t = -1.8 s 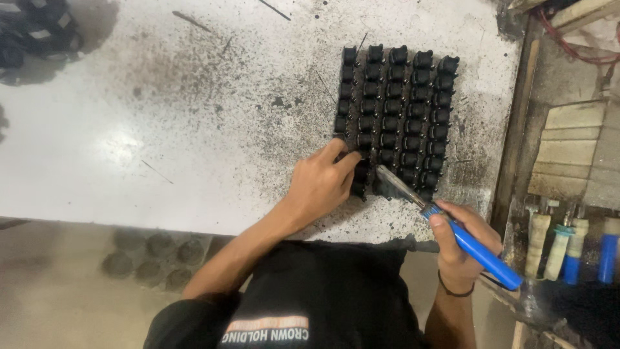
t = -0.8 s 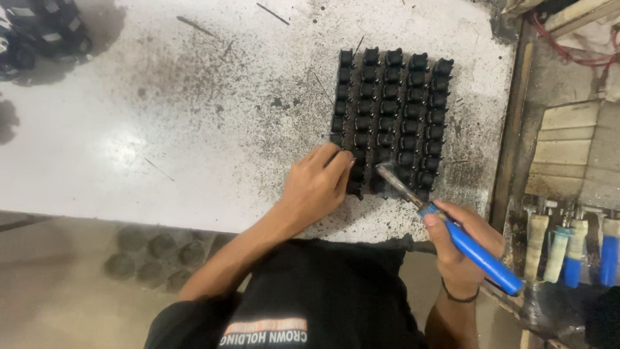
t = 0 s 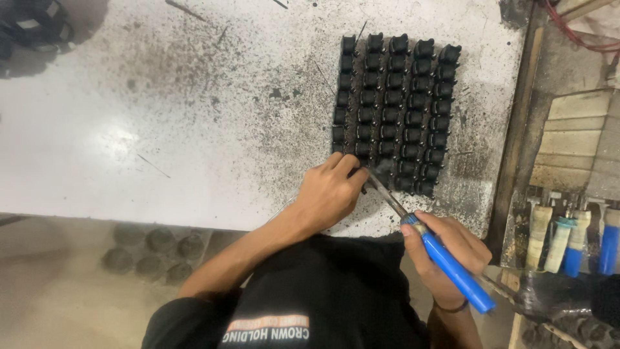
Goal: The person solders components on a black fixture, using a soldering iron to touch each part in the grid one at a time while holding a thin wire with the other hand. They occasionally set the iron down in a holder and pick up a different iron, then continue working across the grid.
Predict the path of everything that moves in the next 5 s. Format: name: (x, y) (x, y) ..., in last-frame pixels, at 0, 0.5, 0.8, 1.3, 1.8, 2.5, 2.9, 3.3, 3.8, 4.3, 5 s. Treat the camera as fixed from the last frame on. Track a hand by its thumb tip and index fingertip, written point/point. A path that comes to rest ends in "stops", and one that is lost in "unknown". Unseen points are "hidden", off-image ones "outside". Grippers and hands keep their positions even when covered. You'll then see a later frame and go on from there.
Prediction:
blue-handled soldering iron: (429, 241) (448, 252) (432, 263) (430, 261) (438, 267) (403, 257) (401, 259) (391, 267) (420, 242) (407, 241) (420, 219)
thin solder wire: (363, 168) (352, 178) (356, 189) (358, 185) (357, 183) (331, 190) (331, 187) (332, 190) (317, 177) (337, 177) (331, 152)
left hand: (353, 185)/(364, 172) (341, 193)/(347, 179) (343, 195)/(351, 186) (344, 202)/(356, 188) (347, 194)/(353, 180) (318, 202)/(328, 191) (319, 199)/(329, 189) (324, 202)/(331, 192) (296, 185)/(306, 173) (320, 190)/(332, 174) (307, 166)/(320, 146)
right hand: (406, 225)/(421, 210) (433, 236)/(440, 226) (415, 251)/(425, 235) (412, 244)/(424, 230) (415, 246)/(429, 230) (387, 248)/(398, 231) (385, 249)/(396, 233) (371, 249)/(383, 236) (407, 231)/(416, 215) (388, 229)/(400, 215) (406, 210)/(416, 199)

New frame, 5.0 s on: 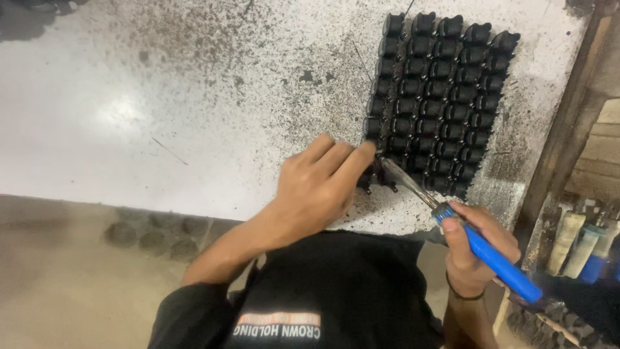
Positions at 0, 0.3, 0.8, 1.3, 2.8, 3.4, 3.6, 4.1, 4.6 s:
blue-handled soldering iron: (460, 228) (456, 226) (446, 230) (463, 206) (464, 186) (455, 187) (467, 184) (471, 167) (468, 160)
thin solder wire: (375, 152) (374, 155) (377, 151) (380, 127) (377, 115) (382, 116) (377, 119) (382, 92) (387, 94)
left hand: (345, 165)/(364, 145) (354, 169)/(366, 150) (366, 167)/(375, 152) (353, 141)/(376, 118) (356, 121)/(367, 114) (368, 128)/(374, 120) (370, 131)/(366, 122) (358, 102)/(375, 88) (369, 111)/(378, 101)
right hand: (446, 217)/(456, 205) (438, 215)/(451, 204) (415, 215)/(433, 198) (447, 196)/(457, 186) (448, 174)/(455, 164) (426, 164)/(445, 156) (442, 165)/(458, 157) (459, 152)/(465, 142) (442, 139)/(456, 133)

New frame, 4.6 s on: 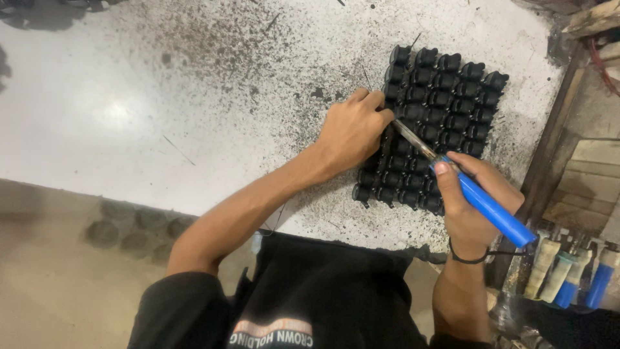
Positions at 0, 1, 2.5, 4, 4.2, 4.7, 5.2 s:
blue-handled soldering iron: (463, 181) (471, 161) (483, 141) (490, 121) (491, 118) (489, 113) (488, 111)
thin solder wire: (391, 116) (393, 96) (399, 76) (413, 42) (407, 56) stops
left hand: (373, 130)/(382, 122) (372, 101)/(383, 96) (379, 78)/(389, 76) (397, 40)/(418, 29) (381, 55)/(395, 56) (389, 63)/(395, 61) (393, 68)/(404, 61)
right hand: (441, 161)/(453, 156) (463, 150)/(469, 138) (474, 131)/(481, 120) (482, 110)/(488, 100) (482, 108)/(488, 98) (474, 103)/(480, 92) (473, 99)/(478, 89)

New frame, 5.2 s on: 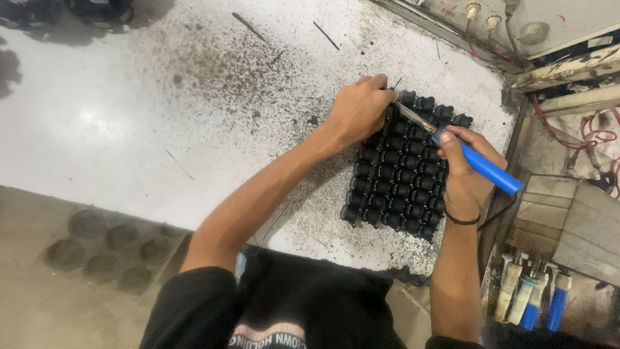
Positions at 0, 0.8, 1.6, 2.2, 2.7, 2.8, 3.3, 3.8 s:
blue-handled soldering iron: (457, 146) (511, 238) (575, 316) (557, 292) stops
cream-handled soldering iron: (512, 274) (512, 274) (512, 274) (512, 274) (518, 277) (522, 277) (460, 285) (445, 253)
thin solder wire: (392, 97) (358, 80) (340, 74) (375, 182) (409, 287) (416, 294) (466, 311) (451, 285)
left hand: (378, 105)/(388, 100) (359, 81)/(361, 77) (348, 74)/(351, 75) (375, 202)/(362, 213) (411, 276)/(415, 278) (419, 283)/(424, 285) (458, 308)/(462, 307) (453, 285)/(462, 283)
right hand: (445, 134)/(449, 126) (517, 231)/(524, 224) (619, 340)/(595, 319) (529, 291)/(545, 290) (514, 287)/(531, 287) (513, 285)/(533, 288) (455, 302)/(475, 295) (427, 296)/(443, 262)

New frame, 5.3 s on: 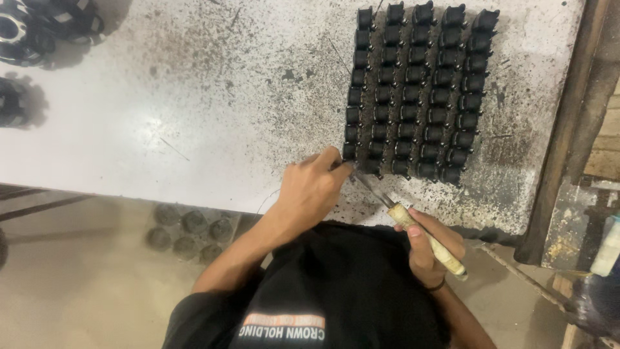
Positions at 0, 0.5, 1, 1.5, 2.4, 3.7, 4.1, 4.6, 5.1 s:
cream-handled soldering iron: (403, 218) (402, 217) (409, 217) (404, 218) (410, 217) (407, 202) (406, 202) (413, 200) (413, 202)
thin solder wire: (350, 170) (348, 167) (349, 166) (348, 168) (350, 167) (351, 147) stops
left hand: (332, 179)/(348, 168) (342, 180)/(348, 171) (342, 181)/(347, 169) (340, 178)/(347, 168) (343, 176)/(346, 168) (345, 156)/(350, 149) (346, 161)/(348, 153) (346, 157)/(349, 150) (352, 154)/(350, 148)
right hand: (414, 226)/(411, 209) (411, 227)/(411, 210) (416, 227)/(417, 210) (416, 227)/(417, 210) (415, 229)/(416, 211) (415, 210)/(413, 193) (419, 210)/(418, 193) (419, 209)/(418, 191) (426, 211)/(424, 193)

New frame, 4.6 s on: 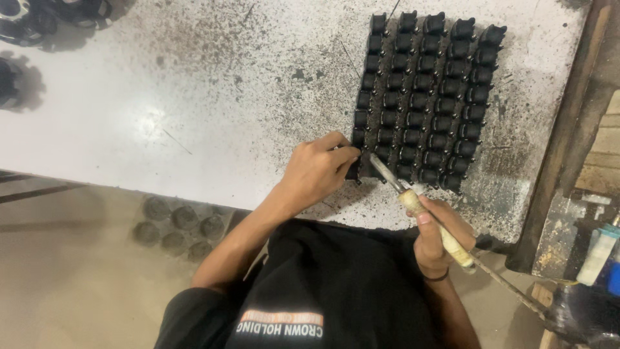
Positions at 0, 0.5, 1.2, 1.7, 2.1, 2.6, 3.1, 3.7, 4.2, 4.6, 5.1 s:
cream-handled soldering iron: (415, 205) (414, 208) (413, 187) (413, 185) (418, 184) (414, 185) (416, 183) (417, 168) stops
thin solder wire: (359, 152) (358, 148) (363, 136) (363, 134) (364, 134) (362, 134) (365, 133) (366, 118) stops
left hand: (354, 159)/(356, 153) (359, 157)/(357, 150) (353, 143)/(357, 136) (351, 143)/(356, 139) (351, 145)/(359, 135) (353, 144)/(358, 136) (357, 139)/(355, 138) (348, 125)/(363, 112) (353, 124)/(356, 122) (356, 125)/(362, 118) (358, 120)/(361, 117)
right hand: (423, 214)/(422, 196) (429, 216)/(428, 199) (422, 196)/(423, 183) (424, 193)/(424, 180) (427, 194)/(428, 182) (426, 194)/(427, 181) (430, 193)/(429, 180) (427, 178)/(428, 163) stops

